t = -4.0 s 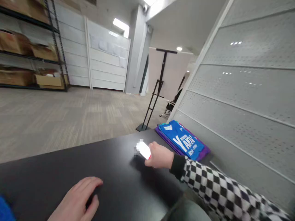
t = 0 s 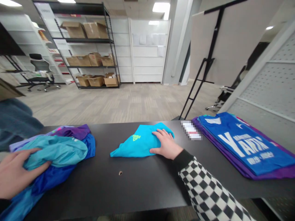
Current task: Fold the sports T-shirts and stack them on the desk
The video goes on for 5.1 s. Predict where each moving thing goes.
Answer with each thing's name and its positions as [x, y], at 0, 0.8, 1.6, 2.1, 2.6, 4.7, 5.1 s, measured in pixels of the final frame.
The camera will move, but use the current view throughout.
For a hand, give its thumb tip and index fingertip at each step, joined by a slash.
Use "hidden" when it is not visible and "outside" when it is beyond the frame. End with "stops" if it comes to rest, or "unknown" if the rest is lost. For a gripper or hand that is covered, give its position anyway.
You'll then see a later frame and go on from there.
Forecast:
bright cyan T-shirt with white characters: [143, 141] [145, 140] [142, 142] [145, 161] [132, 147] hidden [141, 202]
light teal T-shirt: hidden [66, 150] [48, 153] [31, 155] stops
right hand: [150, 152]/[152, 133] [151, 149]/[152, 133] [151, 148]/[150, 136] [150, 137]/[150, 138] [150, 149]/[147, 143] unknown

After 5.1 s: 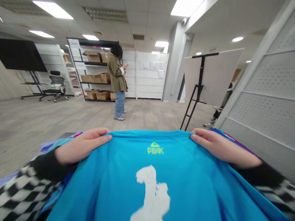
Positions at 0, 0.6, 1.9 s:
bright cyan T-shirt with white characters: [152, 181] [145, 174] [146, 170]
right hand: [190, 137]/[191, 141] [162, 139]/[167, 141] [177, 141]/[177, 141]

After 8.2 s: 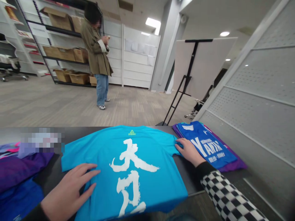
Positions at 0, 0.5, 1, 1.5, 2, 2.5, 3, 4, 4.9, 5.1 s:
left hand: [94, 180]/[100, 169] [83, 192]/[85, 184] [70, 196]/[69, 198] [72, 217]/outside outside outside [69, 164]/[75, 155] [125, 141]/[121, 130] [147, 138]/[147, 131] [150, 135]/[149, 130]

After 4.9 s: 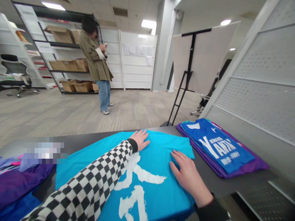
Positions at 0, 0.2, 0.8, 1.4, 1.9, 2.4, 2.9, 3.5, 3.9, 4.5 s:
bright cyan T-shirt with white characters: [131, 178] [132, 179] [135, 178] [134, 179] [134, 173] [134, 172] [133, 180] [132, 181] [137, 178] [134, 179]
left hand: [150, 141]/[149, 134] [153, 138]/[151, 132] [168, 142]/[165, 134] [169, 144]/[163, 133] [182, 149]/[179, 138] [188, 150]/[186, 139] [117, 152]/[119, 144] outside/[77, 220] [63, 161]/[63, 159] [98, 140]/[96, 137]
right hand: [172, 162]/[170, 153] [179, 159]/[176, 152] [184, 158]/[180, 152] [189, 157]/[185, 153] [190, 156]/[185, 153] [190, 156]/[187, 152] [189, 154]/[187, 150] [182, 193]/[178, 186] [176, 218]/[167, 205] outside

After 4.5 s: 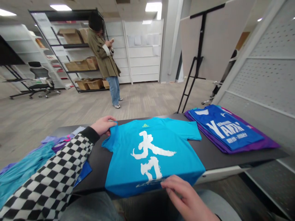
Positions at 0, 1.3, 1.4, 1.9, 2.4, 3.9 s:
bright cyan T-shirt with white characters: [148, 153] [153, 153] [152, 153] [154, 153] [153, 154] [159, 152]
left hand: [119, 124]/[117, 122] [116, 192]/[116, 186] [117, 191]/[118, 190] [117, 194]/[114, 209] [140, 202]/[134, 218] [144, 197]/[144, 196]
right hand: [169, 189]/[161, 188] [137, 138]/[135, 138] [139, 133]/[138, 133] [146, 128]/[147, 129] [124, 109]/[127, 109] [150, 122]/[151, 123]

